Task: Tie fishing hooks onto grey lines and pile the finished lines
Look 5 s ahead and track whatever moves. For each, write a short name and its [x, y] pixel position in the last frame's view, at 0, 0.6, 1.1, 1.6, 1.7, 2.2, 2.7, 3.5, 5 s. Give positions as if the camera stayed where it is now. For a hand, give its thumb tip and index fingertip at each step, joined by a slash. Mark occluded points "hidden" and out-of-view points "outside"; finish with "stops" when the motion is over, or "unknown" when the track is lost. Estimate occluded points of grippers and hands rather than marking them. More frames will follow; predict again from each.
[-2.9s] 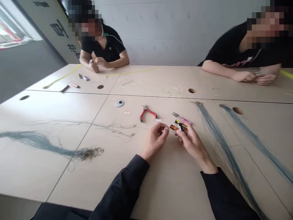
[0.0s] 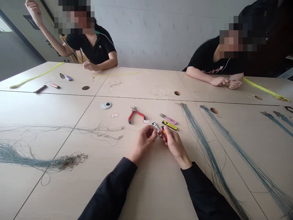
grey fishing line with hook: [156, 130] [155, 128] [155, 129] [159, 130] [159, 130] [155, 128] [156, 129] [158, 129] [151, 124]
left hand: [158, 129]/[156, 133] [157, 128]/[157, 131] [157, 129]/[156, 133] [159, 130]/[158, 132] [159, 129]/[158, 132] [158, 128]/[156, 131] [159, 129]/[158, 132] [158, 130]/[158, 132] [152, 127]/[154, 127]
right hand: [164, 125]/[160, 135] [162, 126]/[164, 141] [164, 125]/[163, 135] [160, 129]/[164, 136] [160, 128]/[164, 136] [167, 124]/[159, 135] [161, 128]/[163, 141] [160, 128]/[159, 131] unknown

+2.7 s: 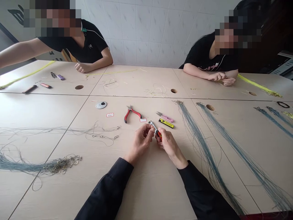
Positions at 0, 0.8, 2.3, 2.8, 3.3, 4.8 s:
red lighter: [159, 135] [166, 130] hidden hidden [185, 93] [122, 125]
grey fishing line with hook: [152, 128] [154, 128] [148, 124] [145, 123] [149, 126] hidden
left hand: [155, 129]/[154, 131] [155, 129]/[154, 131] [148, 126]/[150, 126] [146, 125]/[146, 124] [148, 127]/[151, 129] [150, 131]/[153, 126]
right hand: [158, 127]/[160, 140] [156, 128]/[156, 130] unknown

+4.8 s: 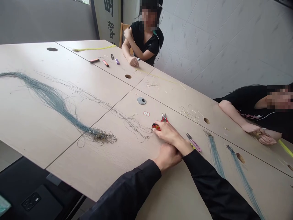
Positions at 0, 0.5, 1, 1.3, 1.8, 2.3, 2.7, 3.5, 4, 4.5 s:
red lighter: [157, 127] [155, 127] [155, 128] [157, 126] [157, 128] [157, 128] [157, 127] [161, 126] [196, 138] [201, 148]
grey fishing line with hook: hidden hidden hidden hidden hidden hidden hidden hidden [178, 133] [190, 148]
left hand: [183, 148]/[186, 144] [183, 149]/[184, 143] [183, 148]/[185, 142] [183, 150]/[184, 145] [183, 151]/[184, 147] [182, 151]/[184, 147] [184, 150]/[185, 146] [181, 151]/[184, 150] [176, 139]/[180, 134] [188, 150]/[189, 150]
right hand: [154, 129]/[155, 131] [152, 129]/[153, 130] [152, 130]/[155, 131] [155, 128]/[156, 131] [155, 130]/[158, 132] [155, 131]/[158, 133] [154, 130]/[157, 132] [158, 127]/[163, 131] [187, 137]/[191, 143] [195, 146]/[196, 153]

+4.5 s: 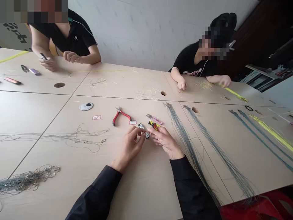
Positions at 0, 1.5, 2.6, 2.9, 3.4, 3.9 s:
red lighter: [154, 126] [152, 130] [146, 135] [145, 136] [144, 137] [149, 132]
grey fishing line with hook: [145, 131] [141, 132] [139, 131] stops
left hand: [144, 134]/[146, 134] [143, 133]/[141, 135] [142, 133]/[140, 134] [142, 134]/[139, 135] [139, 134]/[137, 136] [140, 130]/[139, 131]
right hand: [147, 128]/[153, 133] [145, 129]/[149, 134] [147, 126]/[147, 140] [145, 126]/[148, 140] [145, 127]/[146, 142] [142, 130]/[145, 137]

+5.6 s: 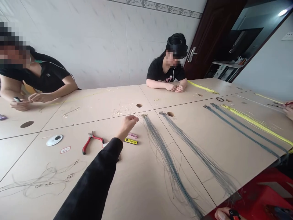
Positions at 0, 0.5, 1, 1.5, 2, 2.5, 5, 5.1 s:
red lighter: hidden hidden [226, 183] [190, 171] [190, 175] [191, 178] [126, 189] [126, 189]
grey fishing line with hook: [137, 119] [161, 112] [162, 111] hidden hidden hidden hidden hidden
left hand: [138, 120]/[138, 122] [161, 113]/[160, 114] [161, 112]/[160, 110] [158, 145]/[163, 142] [161, 185]/[172, 177] [169, 198]/[178, 184] [73, 184]/[81, 179] [52, 190]/[60, 183]

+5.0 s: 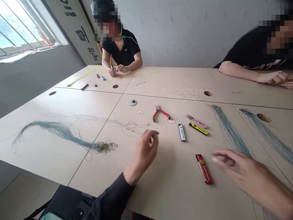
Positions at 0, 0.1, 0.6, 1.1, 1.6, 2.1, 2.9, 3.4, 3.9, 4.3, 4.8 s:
white lighter: [182, 133] [182, 133] [182, 133] [182, 133] [182, 133] [182, 133] [182, 133] [182, 133] [187, 126] [194, 133] [192, 134]
grey fishing line with hook: [149, 125] [149, 125] [146, 131] [153, 125] [179, 127] [183, 127] [187, 132] [183, 131] [182, 129] [185, 130] [185, 130]
left hand: [155, 136]/[160, 135] [141, 132]/[144, 131] [138, 136]/[144, 136] [144, 133]/[148, 132] [180, 126]/[181, 129] [182, 127]/[182, 131] [188, 134]/[183, 137] [184, 133]/[182, 136] [183, 130]/[179, 132] [185, 131]/[181, 133] [185, 132]/[182, 133]
right hand: [213, 160]/[215, 157] [186, 148]/[186, 148] [150, 130]/[149, 133] [155, 125]/[155, 127] [180, 129]/[178, 129] [185, 128]/[182, 132] [186, 129]/[184, 136] [185, 129]/[184, 129] [189, 130]/[189, 127] [185, 130]/[183, 131] [184, 132]/[183, 135]

